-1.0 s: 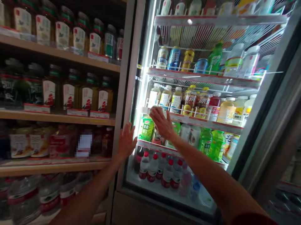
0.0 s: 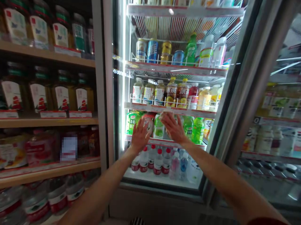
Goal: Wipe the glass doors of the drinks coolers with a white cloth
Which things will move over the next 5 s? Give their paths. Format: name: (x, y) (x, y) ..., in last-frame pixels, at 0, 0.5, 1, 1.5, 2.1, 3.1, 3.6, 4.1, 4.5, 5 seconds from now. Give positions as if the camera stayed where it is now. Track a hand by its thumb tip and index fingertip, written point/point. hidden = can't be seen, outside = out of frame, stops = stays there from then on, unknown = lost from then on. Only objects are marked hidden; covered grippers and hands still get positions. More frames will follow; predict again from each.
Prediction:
white cloth: (166, 116) (174, 134) (208, 123) (218, 125) (194, 122) (153, 120) (149, 121) (150, 121) (132, 117) (142, 110)
left hand: (148, 133)/(148, 122) (158, 134)/(160, 124) (168, 137)/(171, 127) (170, 139)/(174, 130) (196, 131)/(202, 124) (155, 130)/(158, 123) (151, 130)/(153, 123) (152, 131)/(153, 123) (141, 125)/(138, 116) (149, 120)/(148, 111)
right hand: (167, 129)/(160, 121) (178, 137)/(170, 130) (200, 132)/(200, 122) (210, 135)/(214, 125) (210, 128)/(216, 116) (189, 132)/(193, 122) stops

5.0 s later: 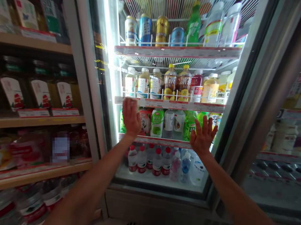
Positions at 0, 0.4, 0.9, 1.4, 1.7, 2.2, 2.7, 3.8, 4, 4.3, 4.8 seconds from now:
white cloth: (130, 104) (125, 103) (120, 116) (123, 122) (131, 120) (123, 113) (128, 111) (165, 114) (146, 102) (169, 123) (170, 120)
left hand: (140, 116)/(138, 105) (138, 114)/(136, 103) (134, 124)/(130, 114) (134, 132)/(131, 123) (139, 129)/(139, 121) (139, 123)/(135, 113) (141, 121)/(139, 110) (159, 122)/(166, 114) (146, 114)/(150, 103) (160, 130)/(168, 123) (171, 134)/(171, 119)
right hand: (192, 130)/(196, 119) (192, 130)/(196, 119) (193, 130)/(196, 119) (193, 130)/(196, 119) (193, 130)/(195, 120) (193, 130)/(195, 120) (193, 130)/(196, 120) (194, 131)/(196, 120) (194, 131)/(196, 120) (193, 131)/(196, 121) (184, 133)/(184, 120)

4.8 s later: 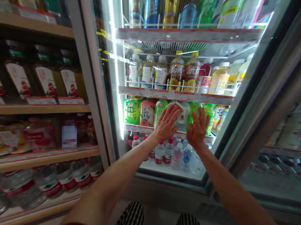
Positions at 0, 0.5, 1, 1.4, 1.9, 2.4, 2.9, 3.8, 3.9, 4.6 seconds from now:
white cloth: (175, 110) (201, 116) (208, 121) (183, 120) (188, 122) (190, 128) (209, 126) (177, 121) (224, 105) (186, 109)
left hand: (176, 124)/(177, 109) (152, 122)/(148, 110) (153, 123)/(147, 111) (155, 126)/(146, 113) (158, 129)/(147, 115) (158, 130)/(147, 115) (158, 130)/(147, 115) (157, 131)/(147, 116) stops
right hand: (189, 123)/(191, 110) (195, 123)/(199, 112) (195, 128)/(201, 118) (182, 130)/(183, 119) (186, 131)/(188, 122) (188, 138)/(188, 129) (200, 134)/(207, 123) (180, 129)/(177, 118) (203, 116)/(214, 104) (182, 122)/(183, 111)

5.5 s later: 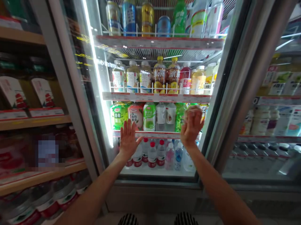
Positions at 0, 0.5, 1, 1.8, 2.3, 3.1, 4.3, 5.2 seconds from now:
white cloth: (193, 114) (192, 121) (185, 125) (209, 127) (210, 125) (178, 131) (183, 106) (178, 101)
right hand: (182, 124)/(187, 114) (183, 131)/(187, 120) (180, 136)/(182, 126) (194, 134)/(201, 125) (196, 133)/(203, 124) (179, 140)/(180, 130) (178, 120)/(178, 109) (172, 118)/(170, 106)

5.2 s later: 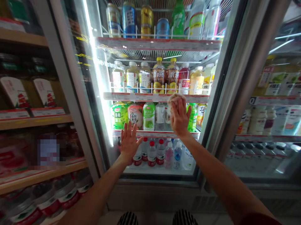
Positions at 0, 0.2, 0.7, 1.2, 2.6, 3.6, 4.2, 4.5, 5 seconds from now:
white cloth: (177, 102) (153, 134) (129, 134) (103, 121) (178, 119) (201, 139) (194, 117) (183, 113) (213, 91)
left hand: (143, 136)/(136, 124) (141, 138)/(137, 125) (117, 144)/(113, 133) (100, 148)/(95, 137) (155, 140)/(157, 128) (165, 143)/(169, 133) (164, 132)/(167, 120) (163, 125)/(167, 113) (163, 108)/(165, 95)
right hand: (171, 118)/(169, 107) (160, 137)/(151, 132) (137, 139)/(125, 134) (110, 134)/(98, 128) (176, 133)/(172, 124) (195, 143)/(201, 134) (190, 126)/(191, 116) (187, 119)/(185, 108) (197, 104)/(203, 91)

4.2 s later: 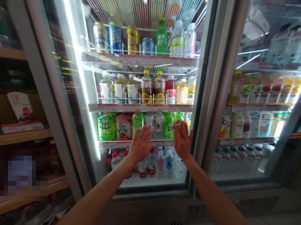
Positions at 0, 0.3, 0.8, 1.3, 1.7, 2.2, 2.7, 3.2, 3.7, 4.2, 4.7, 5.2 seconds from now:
white cloth: (179, 127) (168, 123) (192, 103) (187, 98) (187, 93) (151, 98) (138, 105) (106, 102) (84, 99) (72, 82) (94, 69) (127, 83)
left hand: (151, 143)/(153, 131) (150, 136)/(153, 124) (149, 120)/(150, 107) (149, 121)/(150, 108) (145, 121)/(148, 108) (147, 108)/(149, 97) (134, 113)/(138, 104) (110, 111)/(109, 101) (99, 108)/(94, 98) (95, 94)/(88, 80) (103, 83)/(102, 69) (119, 92)/(126, 83)
right hand: (175, 136)/(176, 126) (172, 129)/(170, 119) (179, 115)/(183, 104) (178, 111)/(181, 99) (176, 105)/(181, 93) (164, 108)/(169, 93) (157, 113)/(156, 102) (160, 109)/(160, 97) (161, 110)/(160, 98) (165, 98)/(166, 86) (166, 96)/(168, 82) (166, 82)/(168, 69)

